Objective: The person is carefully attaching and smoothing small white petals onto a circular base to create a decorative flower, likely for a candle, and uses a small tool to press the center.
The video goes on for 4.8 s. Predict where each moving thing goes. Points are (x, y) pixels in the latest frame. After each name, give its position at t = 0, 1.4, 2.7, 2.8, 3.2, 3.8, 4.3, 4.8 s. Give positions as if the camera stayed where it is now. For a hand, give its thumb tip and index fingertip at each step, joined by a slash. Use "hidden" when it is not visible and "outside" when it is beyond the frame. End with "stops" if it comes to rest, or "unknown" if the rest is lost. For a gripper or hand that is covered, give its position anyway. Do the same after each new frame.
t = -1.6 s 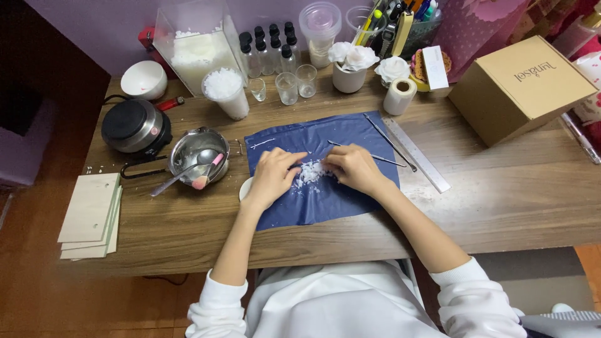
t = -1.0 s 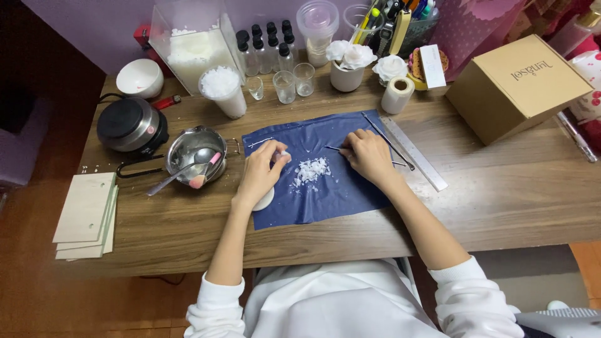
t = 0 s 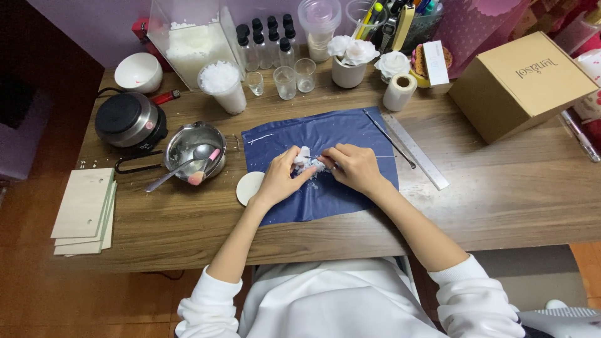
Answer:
thin metal sculpting tool: (355, 157) (322, 156) (318, 172) (317, 171) (315, 168) stops
left hand: (314, 169)/(303, 162) (305, 155)/(302, 162) (317, 175)/(310, 170) (315, 172)/(308, 170) (313, 164)/(298, 172) (311, 161)/(295, 174) (317, 173)/(298, 171) (315, 168)/(303, 165)
right hand: (323, 156)/(327, 158) (322, 157)/(320, 159) (323, 174)/(322, 185) (322, 173)/(322, 183) (319, 168)/(318, 177) (317, 168)/(315, 174) (317, 164)/(320, 177) (314, 168)/(319, 180)

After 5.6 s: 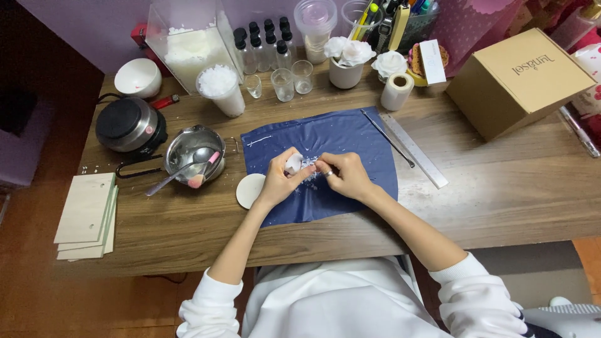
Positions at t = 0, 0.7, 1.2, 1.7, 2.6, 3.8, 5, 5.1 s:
left hand: (315, 168)/(301, 170) (313, 164)/(305, 171) (312, 165)/(299, 178) (312, 165)/(298, 157) (320, 178)/(307, 160) (314, 171)/(301, 166) stops
right hand: (318, 162)/(320, 173) (315, 167)/(318, 176) (316, 166)/(318, 172) (317, 163)/(319, 173) (312, 173)/(320, 185) (312, 171)/(314, 178) stops

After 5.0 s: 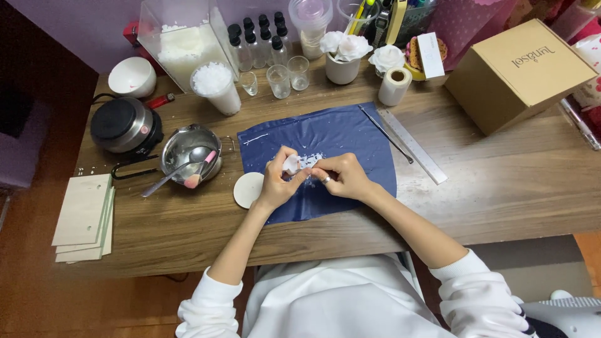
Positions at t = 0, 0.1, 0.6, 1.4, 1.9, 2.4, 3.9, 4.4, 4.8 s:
thin metal sculpting tool: (309, 168) (309, 168) (310, 165) (314, 156) (314, 153) (320, 152) (324, 157) (329, 152) (318, 152)
white wax lump: (291, 164) (292, 165) (292, 168) (295, 159) (295, 156) (305, 162) (307, 160) (293, 149) (297, 151)
left hand: (311, 166)/(296, 165) (311, 166)/(296, 165) (310, 164)/(297, 170) (305, 162)/(299, 159) (302, 157)/(303, 157) (316, 169)/(309, 158) (301, 154)/(309, 161) (286, 145)/(299, 146) (293, 150)/(307, 149)
right hand: (311, 168)/(313, 179) (311, 168)/(314, 178) (311, 167)/(311, 174) (316, 156)/(318, 166) (317, 152)/(316, 158) (313, 156)/(317, 157) (315, 158)/(315, 161) (315, 149)/(316, 150) (318, 149)/(317, 150)

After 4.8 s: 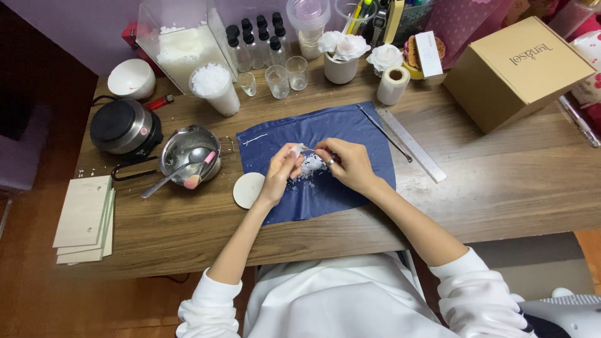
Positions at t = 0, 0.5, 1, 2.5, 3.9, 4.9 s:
thin metal sculpting tool: (317, 152) (317, 151) (319, 154) (350, 157) (318, 154) (320, 168)
white wax lump: (296, 151) (296, 153) (296, 156) (293, 154) (296, 152) (293, 169)
left hand: (293, 150)/(306, 150) (296, 153)/(308, 152) (299, 157)/(308, 153) (303, 155)/(301, 157) (302, 153)/(308, 146) (316, 170)/(303, 169)
right hand: (317, 149)/(316, 150) (317, 149)/(315, 151) (318, 153)/(317, 156) (315, 158)/(334, 165) (315, 156)/(305, 146) (312, 172)/(301, 163)

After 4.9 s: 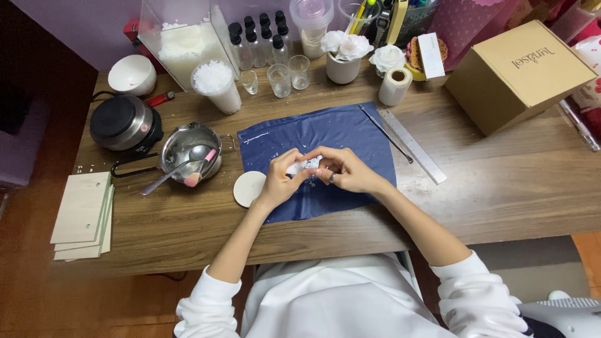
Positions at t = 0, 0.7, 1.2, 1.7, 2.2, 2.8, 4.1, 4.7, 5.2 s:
thin metal sculpting tool: (321, 167) (320, 166) (319, 160) (320, 156) (324, 156) (326, 164) (326, 166) (315, 178) (321, 177)
white wax lump: (294, 168) (297, 166) (300, 162) (300, 158) (271, 148) (270, 160) stops
round white disc base: (250, 189) (250, 189) (250, 189) (250, 189) (258, 191) (257, 188) (311, 191) stops
small white wax petal: hidden hidden hidden (307, 149) (311, 145) (312, 154) (312, 161) (304, 172) (305, 178)
left hand: (317, 169)/(305, 168) (314, 165)/(303, 163) (306, 164)/(302, 156) (310, 159)/(302, 152) (274, 153)/(274, 142) (265, 210)/(251, 171) (316, 214)/(305, 182) (304, 175)/(300, 172) (306, 191)/(302, 185)
right hand: (314, 171)/(303, 161) (313, 169)/(302, 159) (313, 163)/(306, 155) (313, 159)/(307, 149) (322, 154)/(313, 146) (319, 160)/(310, 155) (320, 163)/(311, 161) (314, 176)/(307, 174) (323, 179)/(325, 180)

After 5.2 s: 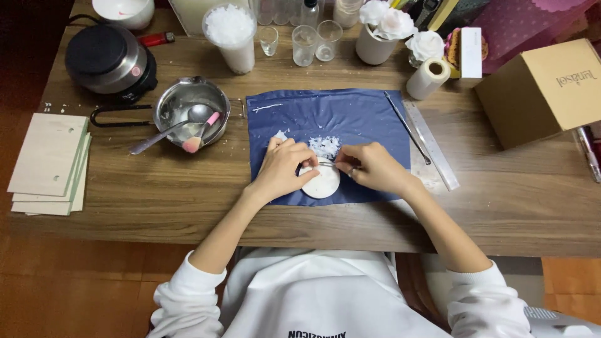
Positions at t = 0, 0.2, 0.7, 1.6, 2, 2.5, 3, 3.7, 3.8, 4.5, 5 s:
thin metal sculpting tool: (336, 163) (367, 156) (369, 165) (365, 180) (330, 166) (368, 165) (332, 167) (328, 164) (362, 164) stops

